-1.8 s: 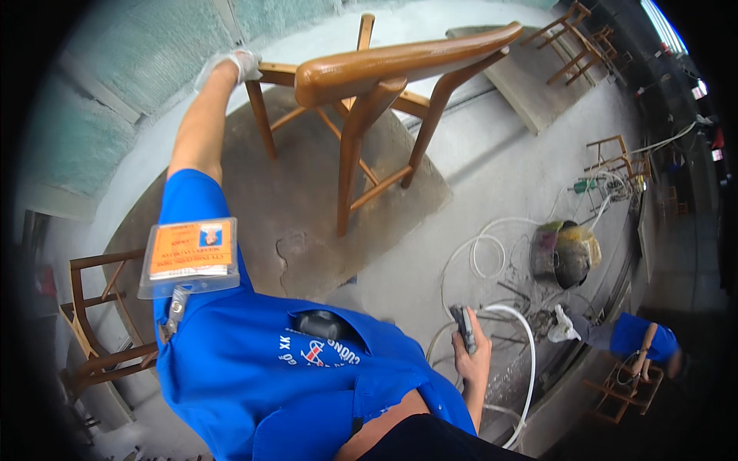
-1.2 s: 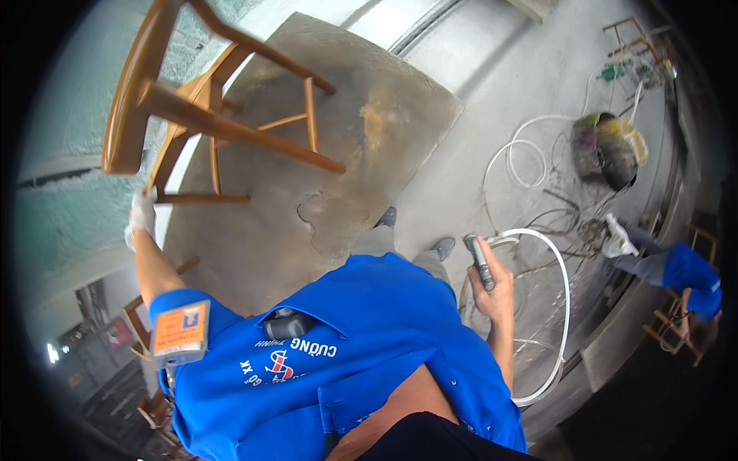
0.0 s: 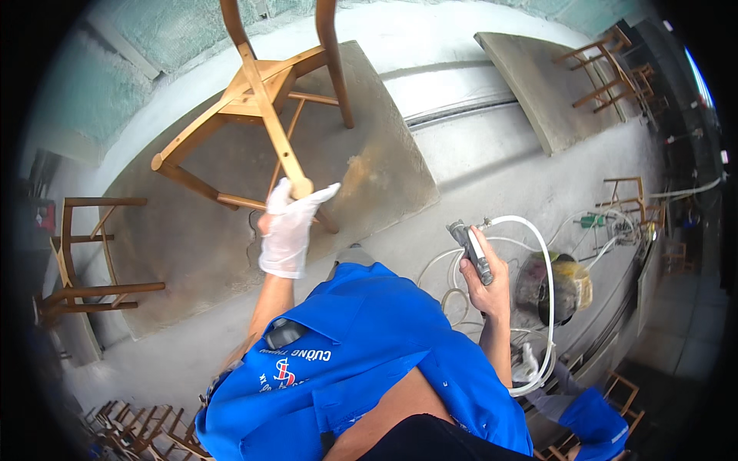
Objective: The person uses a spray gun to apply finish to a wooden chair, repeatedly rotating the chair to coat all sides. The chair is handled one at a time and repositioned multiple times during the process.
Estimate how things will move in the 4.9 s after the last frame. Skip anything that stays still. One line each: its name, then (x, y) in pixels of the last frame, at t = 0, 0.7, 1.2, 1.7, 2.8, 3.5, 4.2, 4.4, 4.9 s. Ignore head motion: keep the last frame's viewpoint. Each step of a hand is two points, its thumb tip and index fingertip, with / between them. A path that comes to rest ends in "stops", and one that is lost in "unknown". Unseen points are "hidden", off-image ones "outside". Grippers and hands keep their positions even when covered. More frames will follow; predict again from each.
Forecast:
wooden chair frame: (256, 98) (305, 50) stops
metal spray gun: (470, 245) (454, 111) (443, 102) (476, 79) (507, 59) (397, 53) (445, 75) (464, 116) (508, 177)
white spray hose: (549, 282) (518, 211) (474, 195) (493, 211) (558, 159) (501, 144) (528, 155) (522, 179) (509, 259)
left hand: (327, 190)/(311, 189) (463, 187)/(455, 179) (446, 223)/(438, 225) (428, 228)/(427, 218) (489, 201)/(484, 189) (487, 221)/(479, 209) (492, 209)/(488, 195) (493, 206)/(490, 190) (449, 248)/(455, 234)
right hand: (462, 261)/(472, 227) (447, 116)/(449, 98) (442, 97)/(438, 98) (481, 76)/(470, 73) (508, 59)/(502, 67) (394, 59)/(384, 42) (441, 79)/(436, 81) (460, 116)/(456, 120) (514, 175)/(506, 165)

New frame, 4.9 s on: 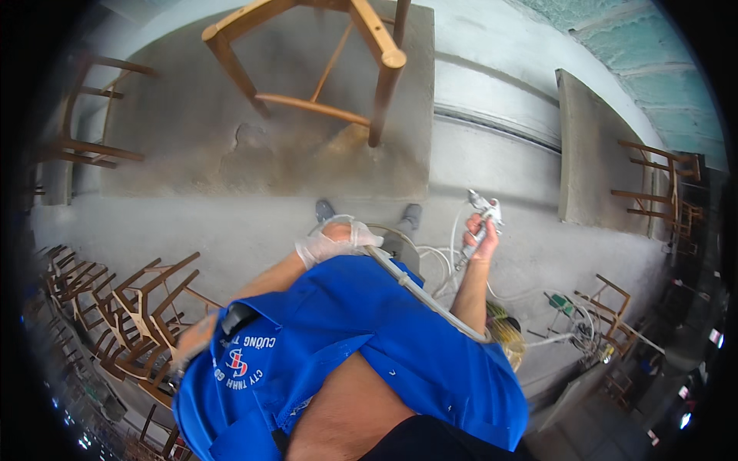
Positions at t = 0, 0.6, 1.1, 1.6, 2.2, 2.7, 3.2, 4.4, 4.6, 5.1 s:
metal spray gun: (484, 217) (402, 243) (360, 276) (325, 250) (303, 206) (296, 206) (322, 120) (333, 210) (324, 213) (239, 180)
white spray hose: (427, 300) (333, 322) (240, 326) (220, 317) (250, 305) (238, 324) (247, 281) (252, 310) (248, 316) (222, 289)
left hand: (365, 253)/(378, 243) (277, 284)/(291, 280) (212, 265)/(217, 267) (196, 257)/(197, 257) (194, 261)/(197, 254) (197, 264)/(202, 257) (190, 255)/(195, 242) (215, 250)/(225, 245) (210, 253)/(220, 246) (155, 228)/(159, 218)
right hand: (491, 219)/(490, 204) (406, 238)/(403, 233) (363, 284)/(364, 266) (328, 258)/(325, 239) (298, 200)/(303, 194) (286, 209)/(308, 188) (304, 124)/(334, 103) (333, 219)/(338, 196) (320, 225)/(329, 202) (235, 191)/(241, 166)

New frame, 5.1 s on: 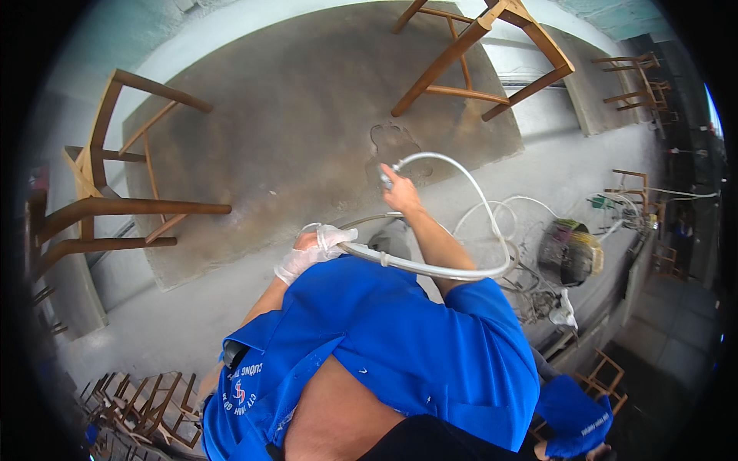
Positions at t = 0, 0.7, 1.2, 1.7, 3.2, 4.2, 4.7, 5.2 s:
metal spray gun: (386, 177) (422, 83) (397, 47) (366, 34) (546, 9) (604, 84) (617, 48) hidden
white spray hose: (450, 273) (433, 373) (445, 300) (454, 189) (562, 281) (572, 207) (605, 189) (627, 129)
left hand: (345, 251)/(355, 233) (312, 247)/(314, 234) (281, 232)/(289, 222) (305, 234)/(305, 217) (363, 217)/(376, 202) (527, 190)/(529, 183) (546, 184)/(544, 174) (537, 198)/(529, 187)
right hand: (386, 190)/(383, 164) (416, 123)/(408, 62) (406, 69)/(389, 21) (373, 50)/(359, 30) (548, 33)/outside (610, 78)/(606, 74) (617, 40)/(610, 34) unknown

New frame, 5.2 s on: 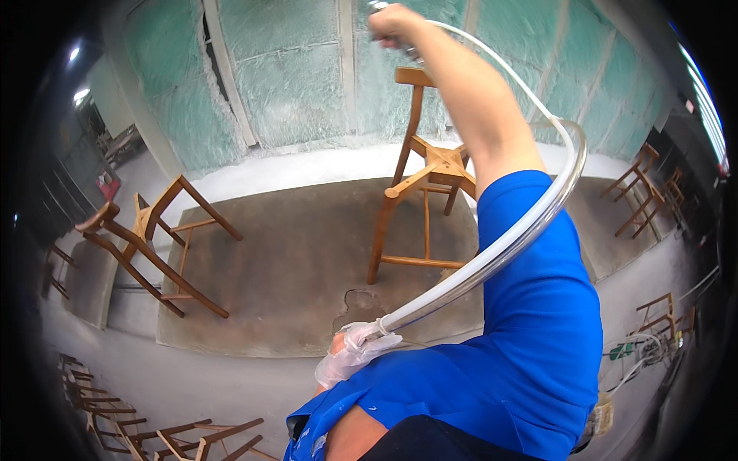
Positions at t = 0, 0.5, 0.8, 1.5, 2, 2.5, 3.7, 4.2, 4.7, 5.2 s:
wooden chair frame: (144, 230) (144, 230) (144, 230) (144, 230) (144, 230) (144, 230) (144, 230) (169, 224) (162, 196) (176, 179)
metal spray gun: (390, 25) (564, 81) (522, 90) (489, 170) (507, 296) (448, 329) (220, 325) (208, 338) (207, 349) (193, 304)
white spray hose: (513, 242) (519, 326) (525, 356) (512, 381) (436, 448) outside (254, 285) (212, 286) (215, 307) (214, 319)
left hand: (394, 341)/(390, 331) (363, 351)/(366, 339) (373, 352)/(379, 340) (409, 402)/(409, 386) (340, 435)/(342, 423) (289, 453)/(289, 443) (163, 323)/(171, 325) (175, 302)/(175, 299) (169, 282)/(168, 279) (166, 239)/(161, 233)
right hand: (380, 29)/(376, 18) (555, 73)/(551, 71) (510, 85)/(512, 84) (485, 168)/(478, 165) (503, 294)/(503, 288) (437, 331)/(446, 317) (223, 334)/(213, 314) (206, 344)/(210, 330) (203, 354)/(211, 344) (188, 306)/(197, 294)

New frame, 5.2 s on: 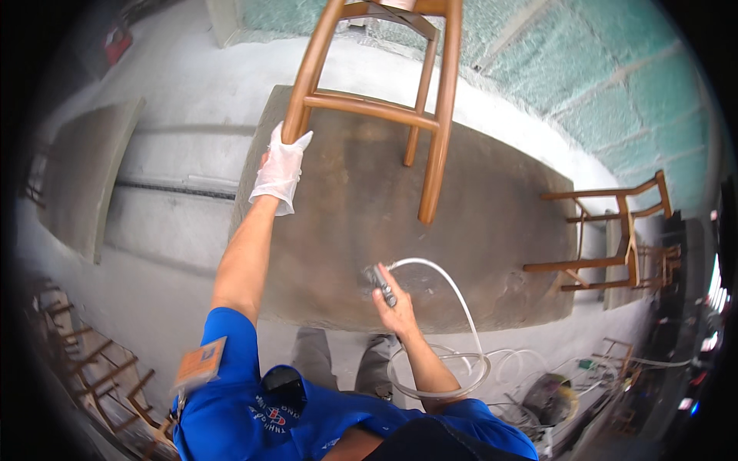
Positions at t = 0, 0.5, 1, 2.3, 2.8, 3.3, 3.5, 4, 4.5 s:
wooden chair frame: (381, 46) (381, 65) (378, 64) (393, 55) (387, 53) (393, 50) (391, 51) (387, 54) (402, 39)
metal spray gun: (381, 285) (407, 183) (365, 192) (426, 189) (419, 123) (415, 101) (414, 99) (404, 95) (468, 134)
white spray hose: (470, 328) (445, 278) (391, 278) (418, 272) (399, 218) (387, 220) (383, 226) (396, 206) (438, 241)
left hand: (307, 141)/(285, 124) (312, 88)/(301, 81) (312, 86)/(301, 77) (310, 111)/(292, 91) (315, 102)/(294, 86) (315, 98)/(293, 83) (311, 101)/(290, 83) (307, 112)/(283, 91) (310, 114)/(285, 89)
right hand: (374, 289)/(382, 265) (396, 185)/(415, 171) (356, 190)/(376, 179) (418, 185)/(432, 180) (415, 116)/(412, 118) (426, 104)/(419, 97) (422, 96)/(415, 91) (397, 88)/(397, 86) (463, 128)/(477, 124)

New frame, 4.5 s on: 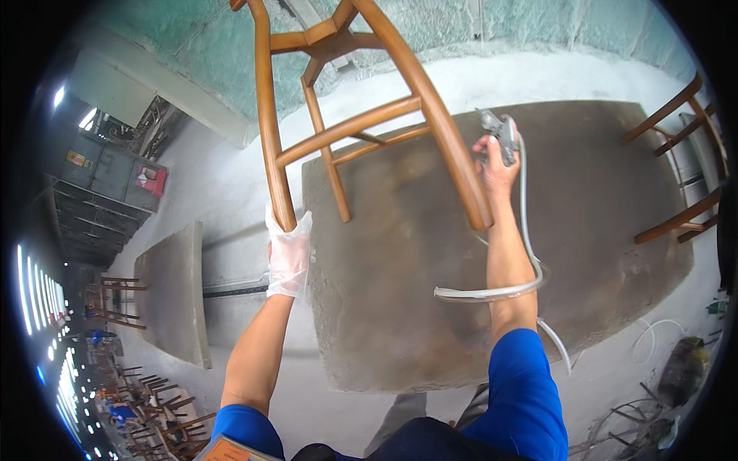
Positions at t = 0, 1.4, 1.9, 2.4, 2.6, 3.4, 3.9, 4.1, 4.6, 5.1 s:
wooden chair frame: (340, 81) (290, 65) (289, 58) (339, 54) (365, 78) (421, 128) (420, 114) (419, 110) (413, 86) (444, 73)
metal spray gun: (499, 136) (192, 40) outside (707, 199) (662, 362) (612, 420) (574, 448) (512, 303) (456, 202) (557, 298)
white spray hose: (513, 290) (468, 45) (628, 145) hidden hidden hidden hidden hidden (560, 435) outside
left hand: (309, 218)/(273, 202) (348, 219)/(312, 200) (350, 220)/(312, 201) (350, 250)/(318, 237) (361, 273)/(346, 264) (375, 267)/(381, 264) (387, 270)/(392, 271) (389, 277)/(391, 273) (401, 288)/(401, 282) (419, 293)/(415, 287)
right hand: (489, 133)/(504, 116) (196, 52)/(174, 31) (192, 13)/outside (683, 228)/(699, 120) (654, 373)/(684, 313) (588, 441)/(630, 387) (541, 458)/(590, 398) (484, 329)/(507, 254) (439, 213)/(457, 158) (536, 319)/(572, 250)

